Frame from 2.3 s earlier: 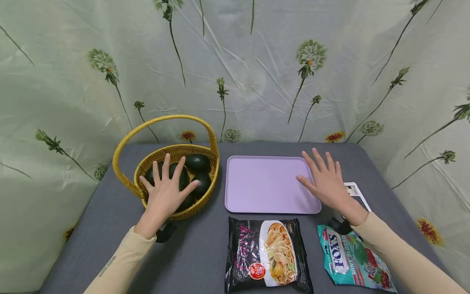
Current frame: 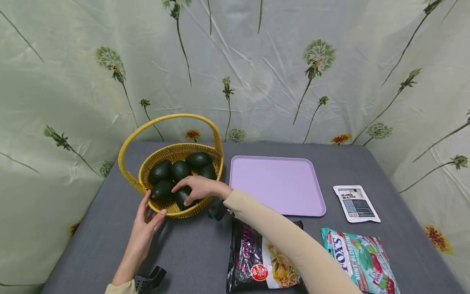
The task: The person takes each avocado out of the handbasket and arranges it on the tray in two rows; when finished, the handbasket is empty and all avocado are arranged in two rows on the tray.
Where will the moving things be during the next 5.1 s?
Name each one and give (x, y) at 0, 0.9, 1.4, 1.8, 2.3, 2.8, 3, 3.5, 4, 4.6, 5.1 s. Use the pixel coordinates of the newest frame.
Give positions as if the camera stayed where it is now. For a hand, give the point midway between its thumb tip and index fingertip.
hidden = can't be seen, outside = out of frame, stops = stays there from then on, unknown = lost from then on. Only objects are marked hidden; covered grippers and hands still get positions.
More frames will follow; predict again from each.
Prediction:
dark green avocado: (185, 198) (213, 171) (255, 167) (252, 171) (246, 169) stops
right hand: (175, 199) (208, 166) (252, 160) (249, 165) (242, 163) (241, 162) (242, 162) (244, 155) (216, 161) (174, 186) (167, 193)

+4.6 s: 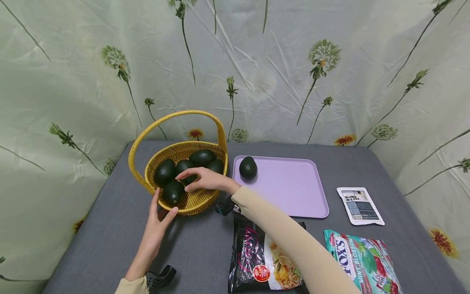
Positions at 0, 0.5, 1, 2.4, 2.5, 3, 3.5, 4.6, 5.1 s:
dark green avocado: (173, 193) (174, 194) (181, 198) (260, 157) (266, 159) (276, 163) (278, 169) stops
right hand: (177, 185) (170, 192) (170, 195) (256, 153) (261, 154) (270, 158) (272, 162) (274, 160) (271, 151)

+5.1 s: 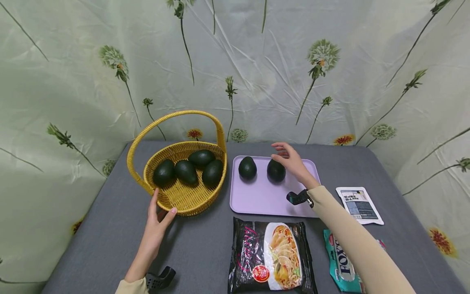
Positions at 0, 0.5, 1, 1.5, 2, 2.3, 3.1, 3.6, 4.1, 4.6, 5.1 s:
dark green avocado: (212, 173) (212, 173) (205, 183) (192, 191) (190, 193) (193, 186) (252, 159) (303, 163) (305, 173) stops
right hand: (270, 151) (220, 159) (196, 170) (186, 184) (181, 189) (183, 183) (248, 154) (299, 157) (300, 167) stops

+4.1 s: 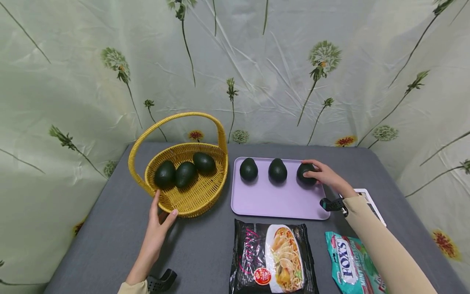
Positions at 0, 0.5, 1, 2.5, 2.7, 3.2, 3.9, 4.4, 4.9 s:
dark green avocado: (186, 175) (186, 175) (186, 175) (186, 175) (186, 175) (185, 175) (188, 185) (191, 186) (208, 169)
right hand: (302, 168) (300, 169) (300, 168) (219, 161) (197, 164) (179, 171) (186, 181) (181, 187) (199, 166)

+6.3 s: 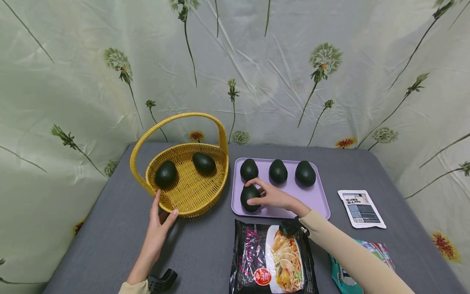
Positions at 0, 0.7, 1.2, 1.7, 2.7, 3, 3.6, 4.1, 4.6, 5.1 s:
right hand: (245, 195) (243, 195) (246, 194) (241, 194) (241, 195) (243, 194) (245, 194) (249, 177) (220, 162) (196, 158)

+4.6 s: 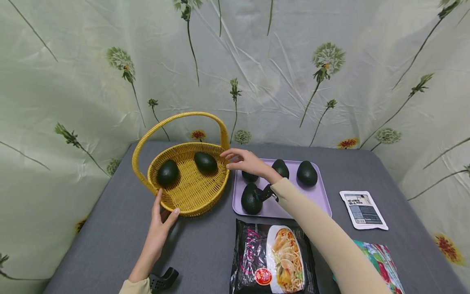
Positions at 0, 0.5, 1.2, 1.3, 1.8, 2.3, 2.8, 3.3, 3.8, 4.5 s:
dark green avocado: (206, 163) (206, 163) (199, 170) (200, 170) (201, 171) (209, 165) (253, 169) (282, 192) (281, 202) (283, 201)
right hand: (221, 161) (198, 158) (190, 172) (190, 173) (191, 171) (201, 161) (249, 167) (279, 190) (278, 200) (281, 197)

